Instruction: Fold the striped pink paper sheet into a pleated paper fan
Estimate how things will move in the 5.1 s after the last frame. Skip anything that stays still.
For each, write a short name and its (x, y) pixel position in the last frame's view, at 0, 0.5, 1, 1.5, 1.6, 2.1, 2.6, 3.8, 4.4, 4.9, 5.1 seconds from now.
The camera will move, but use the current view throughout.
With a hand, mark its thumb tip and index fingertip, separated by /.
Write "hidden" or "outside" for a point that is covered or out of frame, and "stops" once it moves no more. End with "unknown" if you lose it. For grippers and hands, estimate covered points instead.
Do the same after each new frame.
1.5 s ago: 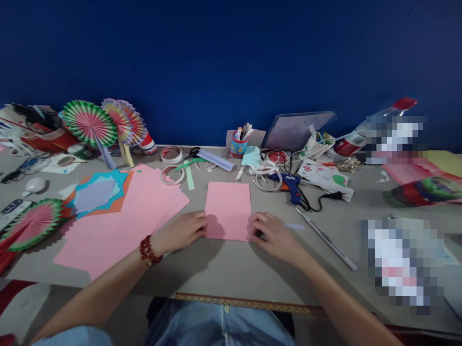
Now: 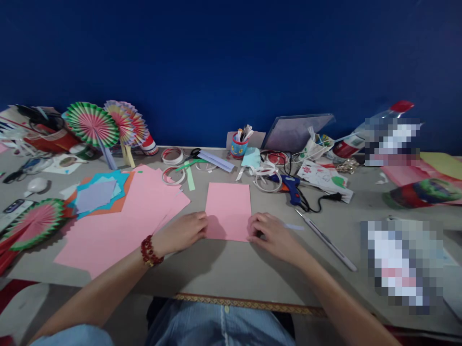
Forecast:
left hand: (206, 232)/(205, 234) (204, 231)/(204, 233) (201, 232)/(215, 219) (201, 236)/(211, 229) (201, 236)/(212, 231) (201, 235)/(215, 235) (222, 270)/(234, 240) (221, 267)/(234, 238) (219, 266)/(232, 239) (206, 240)/(216, 228) (205, 237)/(212, 234)
right hand: (248, 236)/(253, 237) (250, 236)/(248, 234) (255, 240)/(237, 238) (255, 241)/(238, 239) (255, 240)/(238, 239) (253, 239)/(240, 235) (252, 240)/(244, 227) (251, 237)/(252, 239) stops

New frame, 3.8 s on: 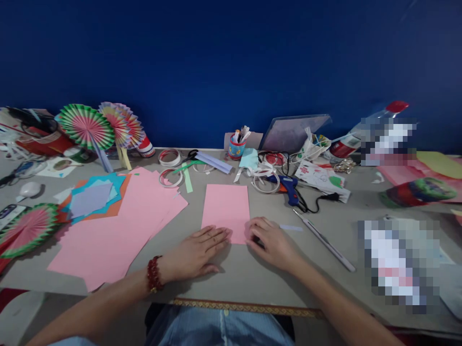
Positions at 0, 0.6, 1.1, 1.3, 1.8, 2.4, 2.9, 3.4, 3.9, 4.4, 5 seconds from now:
left hand: (220, 270)/(233, 240) (218, 269)/(230, 242) (204, 243)/(215, 231) (204, 240)/(210, 237) (199, 239)/(207, 240) (219, 279)/(231, 238) (218, 280)/(232, 240) (201, 273)/(212, 235) (222, 284)/(231, 237) (205, 270)/(213, 235) (198, 243)/(201, 251)
right hand: (250, 239)/(251, 241) (250, 238)/(251, 241) (250, 239)/(252, 242) (250, 239)/(251, 241) (250, 239)/(251, 242) (250, 239)/(250, 240) (252, 245)/(234, 241) (253, 246)/(234, 244) (257, 244)/(240, 245) (268, 249)/(251, 245) (241, 243)/(238, 246)

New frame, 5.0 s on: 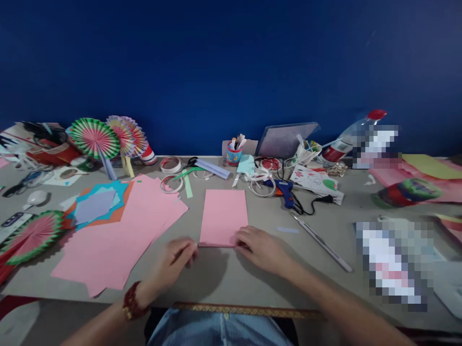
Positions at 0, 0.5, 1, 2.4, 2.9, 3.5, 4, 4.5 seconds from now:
pink paper sheet with green and lavender stripes: (224, 217) (208, 216) (217, 215) (222, 219) stops
left hand: (197, 246)/(201, 254) (200, 235)/(203, 240) (224, 245)/(223, 246) (202, 236)/(201, 242) (202, 235)/(201, 240) (202, 236)/(201, 242) stops
right hand: (239, 246)/(237, 248) (240, 244)/(234, 241) (240, 254)/(235, 244) (243, 239)/(246, 244) stops

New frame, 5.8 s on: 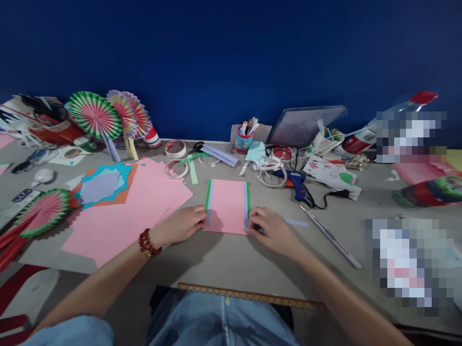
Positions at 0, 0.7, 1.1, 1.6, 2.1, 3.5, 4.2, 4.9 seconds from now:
left hand: (205, 223)/(203, 227) (205, 223)/(202, 227) (205, 223)/(202, 227) (204, 223)/(202, 227) (201, 224)/(219, 219) (208, 274)/(211, 231) (191, 247)/(196, 236) (216, 236)/(224, 232)
right hand: (248, 227)/(252, 231) (246, 229)/(251, 232) (247, 230)/(251, 232) (249, 231)/(251, 231) (256, 231)/(237, 226) (254, 246)/(245, 237) (237, 237)/(233, 233) (226, 254)/(219, 247)

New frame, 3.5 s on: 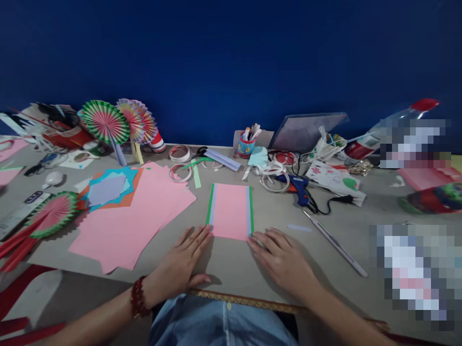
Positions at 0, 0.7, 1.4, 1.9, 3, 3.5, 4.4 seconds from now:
pink paper sheet with green and lavender stripes: (230, 211) (229, 210) (237, 215) (241, 229) (226, 215) stops
left hand: (211, 278)/(213, 235) (194, 251)/(198, 240) (219, 240)/(226, 236) (210, 243)/(217, 245) (216, 238)/(216, 240) (210, 234)/(210, 236) (209, 232)/(206, 236)
right hand: (256, 251)/(247, 241) (239, 241)/(235, 237) (228, 258)/(221, 251) (247, 250)/(233, 241) (250, 242)/(247, 245) (242, 237)/(240, 238) (241, 232)/(243, 234)

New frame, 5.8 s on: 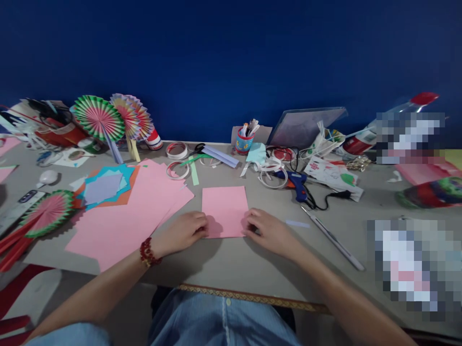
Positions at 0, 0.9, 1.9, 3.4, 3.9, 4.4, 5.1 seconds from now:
left hand: (208, 230)/(205, 235) (208, 231)/(204, 235) (207, 230)/(204, 234) (206, 231)/(204, 233) (206, 231)/(204, 233) (198, 234)/(221, 231) (199, 247)/(219, 237)
right hand: (246, 229)/(247, 232) (246, 229)/(251, 232) (246, 229)/(251, 232) (246, 229)/(250, 232) (246, 229)/(250, 232) (253, 234)/(237, 233) (250, 239)/(237, 237)

